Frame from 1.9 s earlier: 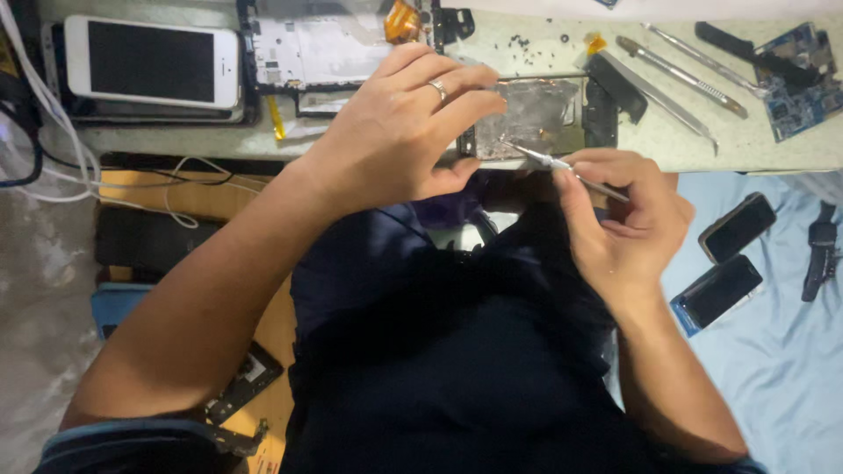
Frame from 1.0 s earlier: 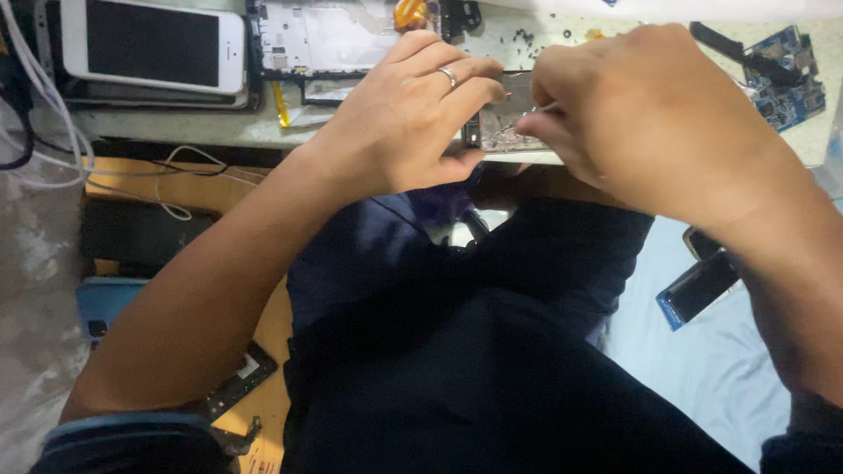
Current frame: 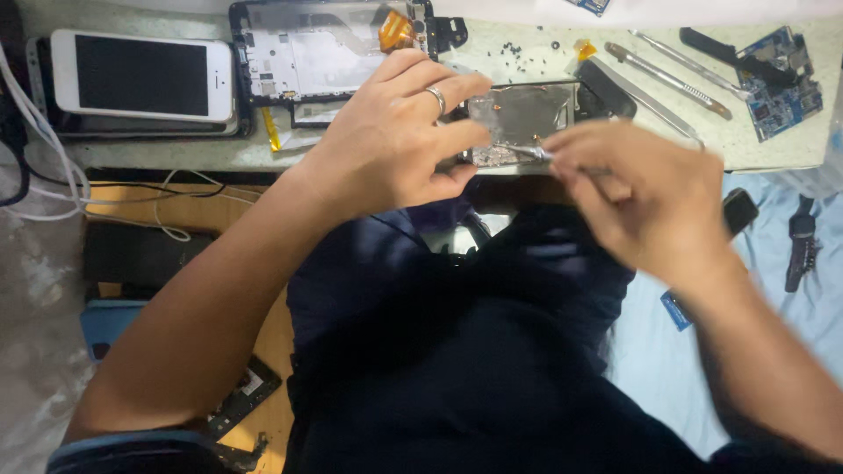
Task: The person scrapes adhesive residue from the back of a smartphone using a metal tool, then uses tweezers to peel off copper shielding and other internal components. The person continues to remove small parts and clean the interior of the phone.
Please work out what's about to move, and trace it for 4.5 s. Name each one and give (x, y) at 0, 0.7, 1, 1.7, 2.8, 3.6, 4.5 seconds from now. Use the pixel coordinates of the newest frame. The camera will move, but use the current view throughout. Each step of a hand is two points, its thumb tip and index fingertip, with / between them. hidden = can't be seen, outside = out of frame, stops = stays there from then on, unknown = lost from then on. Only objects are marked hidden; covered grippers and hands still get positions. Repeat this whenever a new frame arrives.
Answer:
metal precision knife with red cap: (560, 159) (569, 173) (571, 175) (565, 157) (566, 173) (703, 138) (631, 65)
left hand: (467, 165)/(471, 143) (463, 168)/(450, 164) (460, 167)/(445, 164) (467, 166)/(455, 159) (474, 164)/(488, 101) (480, 172)/(505, 99) (487, 182)/(496, 94)
right hand: (562, 160)/(563, 155) (560, 180)/(578, 182) (563, 178)/(581, 182) (560, 156)/(571, 159) (565, 167)/(576, 167) (694, 129)/(729, 127) (607, 116)/(620, 98)

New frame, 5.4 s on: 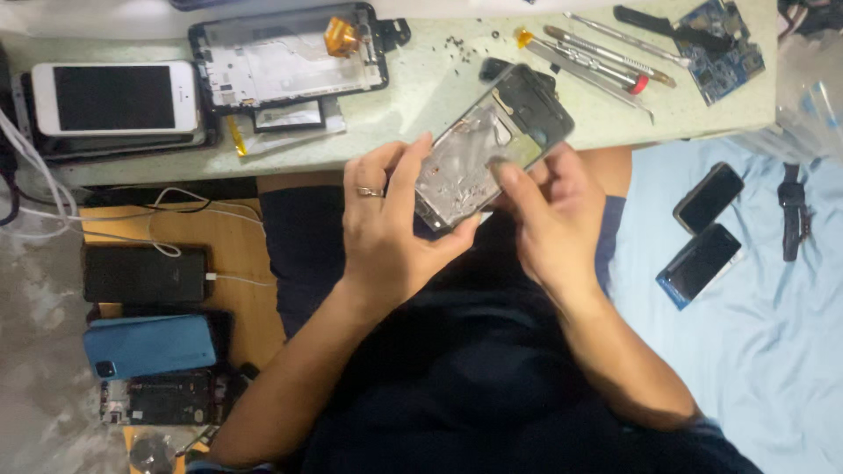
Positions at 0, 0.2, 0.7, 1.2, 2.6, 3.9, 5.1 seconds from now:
opened smartphone frame with silver interior: (487, 147) (481, 165) (460, 108) (451, 44) (456, 28) (462, 27) (483, 24)
left hand: (470, 216)/(423, 137) (462, 232)/(423, 150) (425, 129)/(446, 76) (426, 19)/outside (448, 10)/outside (481, 80)/outside (481, 111)/outside
right hand: (511, 173)/(513, 141) (511, 165)/(505, 128) (490, 92)/(499, 50) (465, 114)/(462, 43) (473, 125)/(463, 22) (516, 118)/(501, 63) (499, 158)/(567, 52)

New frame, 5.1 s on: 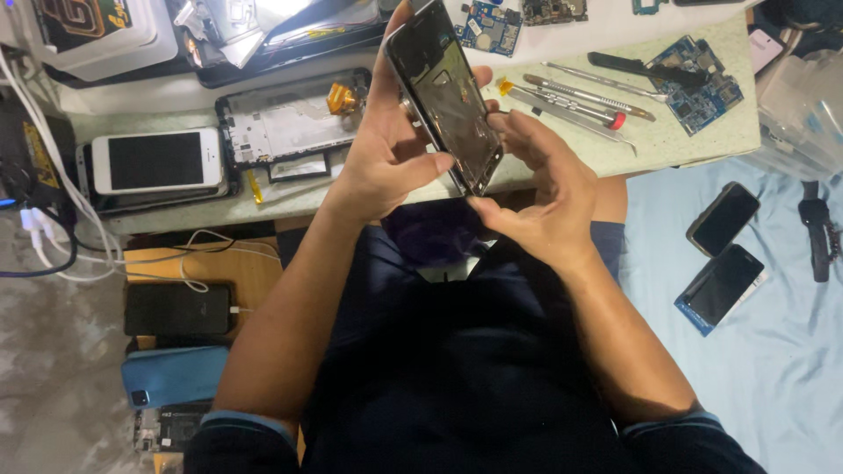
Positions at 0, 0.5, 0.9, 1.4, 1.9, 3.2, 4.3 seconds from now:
opened smartphone frame with silver interior: (445, 97) (435, 109) (429, 111) (428, 114) (429, 112) (436, 101) (453, 111)
left hand: (449, 162)/(398, 15) (446, 129)/(432, 66) (455, 132)/(436, 81) (447, 123)/(435, 83) (449, 112)/(436, 75) (458, 131)/(428, 71) (468, 142)/(426, 63)
right hand: (473, 200)/(517, 114) (445, 206)/(503, 132) (435, 208)/(501, 142) (432, 208)/(497, 144) (432, 207)/(500, 135) (490, 157)/(484, 140) (482, 173)/(479, 156)

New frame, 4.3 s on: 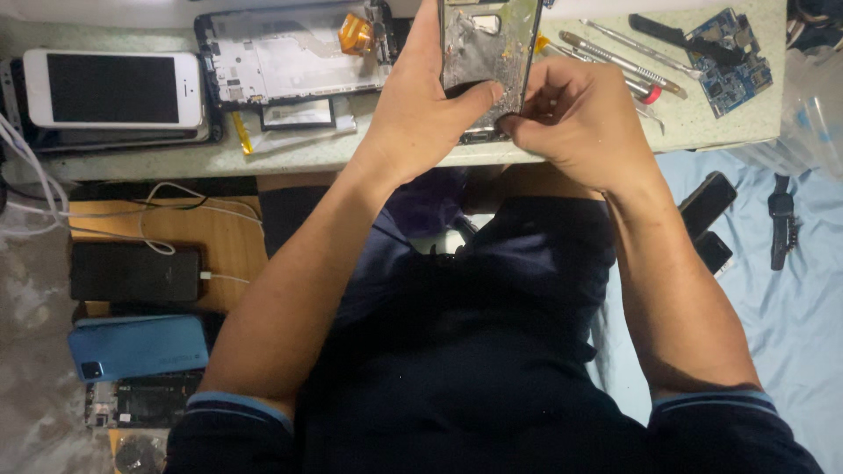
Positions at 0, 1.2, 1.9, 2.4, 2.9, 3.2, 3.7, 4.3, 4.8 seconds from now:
opened smartphone frame with silver interior: (485, 50) (466, 51) (459, 53) stops
metal precision knife with red cap: (630, 82) (604, 68) (603, 60) (650, 108) (556, 153) (538, 156) (519, 165) stops
left hand: (496, 91)/outside (477, 46)/outside (471, 48)/outside (464, 46)/outside (466, 53)/(441, 2) (468, 51)/outside (466, 55)/(448, 8) (472, 49)/outside (469, 55)/(449, 4)
right hand: (508, 128)/(508, 108) (624, 91)/(626, 81) (611, 85)/(609, 76) (629, 115)/(643, 97) (546, 158)/(582, 156) (527, 160)/(555, 160) (510, 166)/(532, 177) stops

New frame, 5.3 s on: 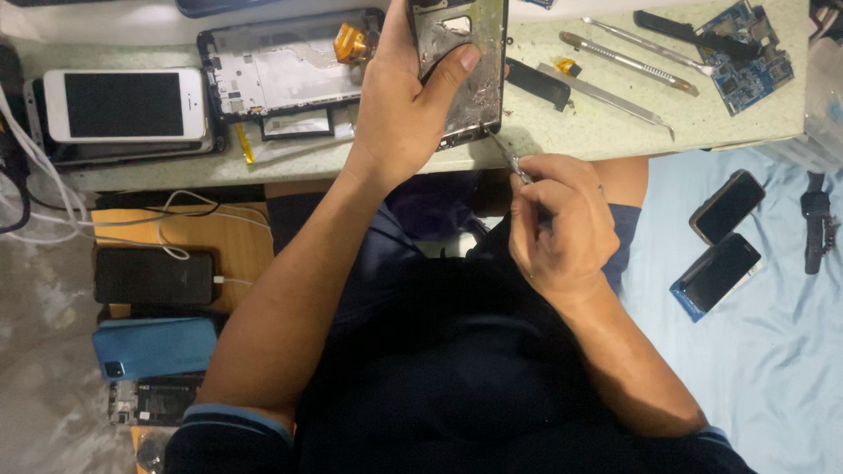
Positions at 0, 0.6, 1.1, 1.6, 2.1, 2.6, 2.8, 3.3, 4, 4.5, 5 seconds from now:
metal precision knife with red cap: (523, 175) (525, 177) (526, 176) (517, 163) (522, 171) (550, 170) (511, 167) (549, 177) (541, 185) (547, 181) (548, 180)
right hand: (515, 171)/(532, 184) (517, 170)/(533, 183) (519, 171)/(536, 184) (520, 171)/(529, 173) (516, 164)/(538, 174) (535, 163)/(558, 169) (508, 166)/(526, 176) (505, 151)/(517, 143) (497, 155)/(510, 153) (506, 144)/(519, 148) (510, 147)/(521, 151)

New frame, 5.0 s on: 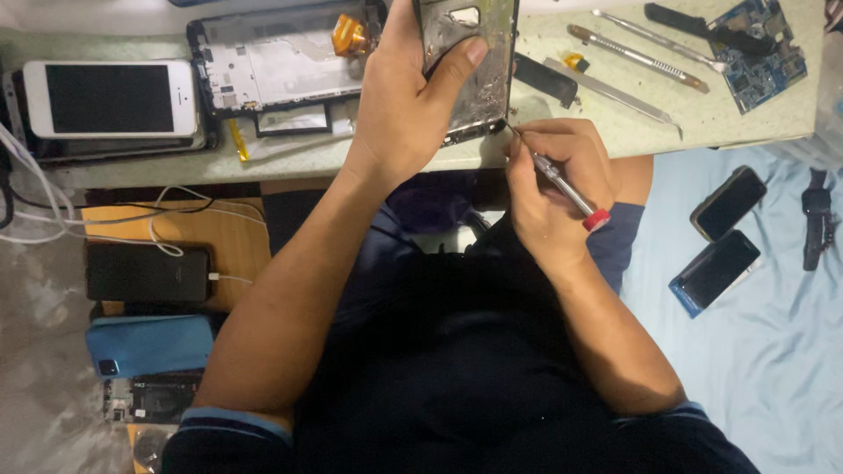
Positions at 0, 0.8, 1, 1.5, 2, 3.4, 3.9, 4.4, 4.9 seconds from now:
metal precision knife with red cap: (556, 175) (547, 177) (541, 180) (546, 178) (539, 181) (544, 176) (545, 171) stops
right hand: (517, 141)/(529, 145) (503, 145)/(516, 143) (502, 149)/(513, 145) (503, 144)/(515, 142) (501, 149)/(513, 148) (502, 143)/(514, 141) stops

